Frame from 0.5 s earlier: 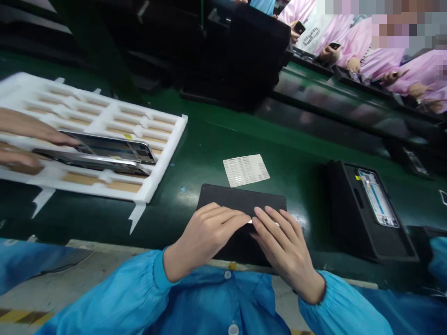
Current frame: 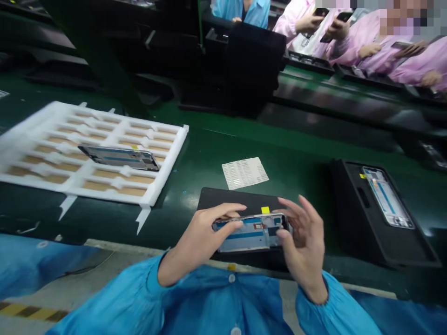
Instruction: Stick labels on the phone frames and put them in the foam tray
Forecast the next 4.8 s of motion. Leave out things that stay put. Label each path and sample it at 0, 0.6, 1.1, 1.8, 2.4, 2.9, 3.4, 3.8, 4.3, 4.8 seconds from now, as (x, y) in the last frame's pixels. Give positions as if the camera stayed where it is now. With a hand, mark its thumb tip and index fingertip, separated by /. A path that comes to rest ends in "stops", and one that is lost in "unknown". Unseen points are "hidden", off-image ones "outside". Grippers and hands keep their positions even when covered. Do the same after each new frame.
phone frame with blue strips: (250, 233) (269, 238) (275, 264) outside outside (223, 284) (245, 263) (232, 244) (228, 209) (231, 219)
left hand: (241, 222)/(245, 210) (236, 234)/(239, 218) (249, 251)/(252, 237) (247, 316)/(257, 289) (244, 327)/(252, 302) (204, 268)/(209, 247) (227, 249)/(226, 233) (216, 232)/(209, 223) (225, 209)/(228, 205) (220, 225)/(229, 216)
right hand: (277, 231)/(289, 203) (279, 234)/(276, 205) (289, 261)/(298, 228) outside outside (235, 314)/(258, 330) (256, 279)/(271, 262) (276, 265)/(286, 228) (250, 232)/(248, 234) (281, 235)/(279, 236)

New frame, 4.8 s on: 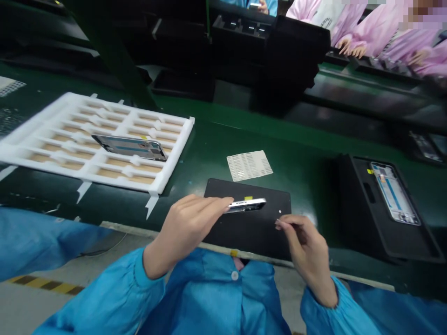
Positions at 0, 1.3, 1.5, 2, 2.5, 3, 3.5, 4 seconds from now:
phone frame with blue strips: (234, 206) (243, 232) (244, 234) (244, 233) (244, 234) (247, 233) (250, 233) (251, 231)
left hand: (223, 210)/(232, 203) (241, 233)/(246, 230) (241, 235)/(246, 231) (241, 235)/(246, 231) (242, 240)/(246, 232) (242, 236)/(247, 231) (242, 240)/(254, 235) (242, 237)/(252, 232)
right hand: (282, 223)/(280, 224) (257, 234)/(248, 230) (257, 242)/(249, 232) (259, 248)/(249, 234) (255, 236)/(247, 229) (255, 227)/(256, 227) (287, 206)/(279, 206) (253, 202)/(257, 204)

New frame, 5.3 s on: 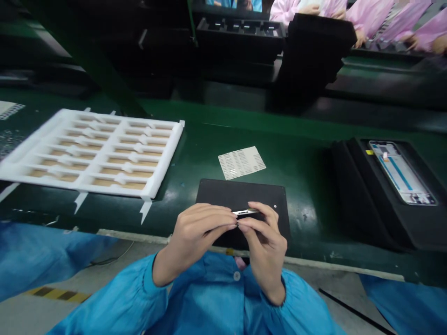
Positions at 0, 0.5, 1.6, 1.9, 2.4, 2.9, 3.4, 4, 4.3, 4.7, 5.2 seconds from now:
phone frame with blue strips: (234, 215) (235, 207) (236, 207) (228, 211) (206, 195) (132, 149) (128, 145) stops
phone frame with blue strips: (402, 172) (402, 172) (402, 172) (402, 172) (402, 172) (402, 172) (402, 172) (372, 172) (243, 202) (248, 200) (241, 199)
black plastic tray: (404, 191) (404, 191) (404, 191) (404, 191) (404, 191) (404, 191) (404, 191) (404, 191) (404, 191) (416, 147) (232, 92)
left hand: (232, 225)/(237, 223) (231, 214)/(237, 210) (234, 214)/(244, 207) (229, 220)/(242, 211) (166, 223)/(139, 213) (152, 216)/(134, 202) (163, 212)/(146, 200) (268, 236)/(264, 206) (244, 201)/(238, 189) (254, 190)/(254, 195) (245, 192)/(243, 191)
right hand: (243, 221)/(236, 222) (258, 208)/(256, 210) (263, 210)/(246, 207) (260, 211)/(258, 195) (234, 195)/(234, 191) (135, 143)/(138, 143) (296, 144)/(301, 131) (361, 198)/(404, 183) (316, 207)/(344, 184) (395, 178)/(407, 166) (248, 146)/(245, 147)

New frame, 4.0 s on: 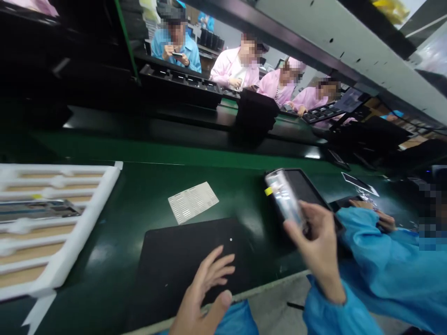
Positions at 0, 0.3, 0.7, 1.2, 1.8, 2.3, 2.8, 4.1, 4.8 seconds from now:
phone frame with blue strips: (286, 201) (200, 250) (205, 248) (198, 247) (195, 248) (198, 246) (204, 249) (211, 243) (191, 235)
black plastic tray: (307, 200) (307, 200) (302, 183) (181, 139) stops
left hand: (225, 287)/(221, 250) (201, 251)/(194, 236) (209, 237)/(210, 240) (201, 239)/(199, 236) (199, 236)/(197, 236) (201, 238)/(193, 241) (198, 250)/(206, 249) (208, 245)/(211, 243) (197, 218)/(202, 213)
right hand: (285, 222)/(302, 205) (260, 238)/(273, 215) (298, 203)/(301, 193) (201, 187)/(198, 188) (207, 198)/(210, 201) (224, 178)/(225, 185) (233, 236)/(230, 228) (231, 243)/(215, 242) (208, 194)/(207, 196)

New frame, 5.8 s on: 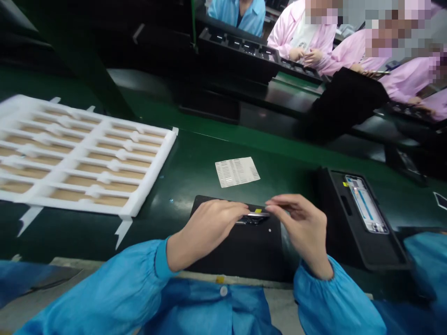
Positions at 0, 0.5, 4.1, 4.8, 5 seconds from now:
phone frame with blue strips: (240, 217) (233, 225) (135, 158) stops
phone frame with blue strips: hidden hidden (434, 236) (439, 222) (317, 216)
left hand: (240, 213)/(250, 212) (233, 226)/(237, 223) unknown
right hand: (268, 206)/(272, 202) (247, 225)/(244, 223) (371, 243)/(363, 230) (415, 238)/(407, 222) (318, 245)/(315, 226)

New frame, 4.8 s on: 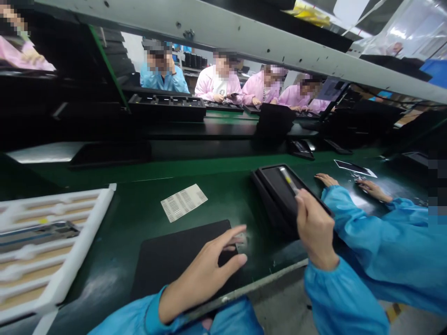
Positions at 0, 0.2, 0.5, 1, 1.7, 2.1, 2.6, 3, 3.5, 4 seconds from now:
phone frame with blue strips: (293, 186) (220, 215) (197, 238) (170, 255) (170, 259) (173, 259) (174, 258) (172, 256) (186, 259) (198, 257)
black plastic tray: (290, 194) (290, 194) (285, 195) (196, 150) (155, 153) stops
left hand: (242, 255)/(242, 227) (229, 226)/(224, 206) (197, 223)/(199, 215) (183, 237)/(188, 234) (181, 237)/(184, 233) (183, 237)/(186, 230) (183, 236)/(186, 231) (182, 237)/(184, 232) (192, 259)/(196, 245) (185, 259)/(191, 254)
right hand: (295, 201)/(292, 192) (235, 237)/(227, 223) (279, 204)/(284, 193) (208, 166)/(207, 161) (201, 203)/(201, 201) (200, 202)/(201, 203) (200, 200)/(204, 201) (201, 206)/(204, 206) (201, 251)/(191, 239) (204, 252)/(199, 238)

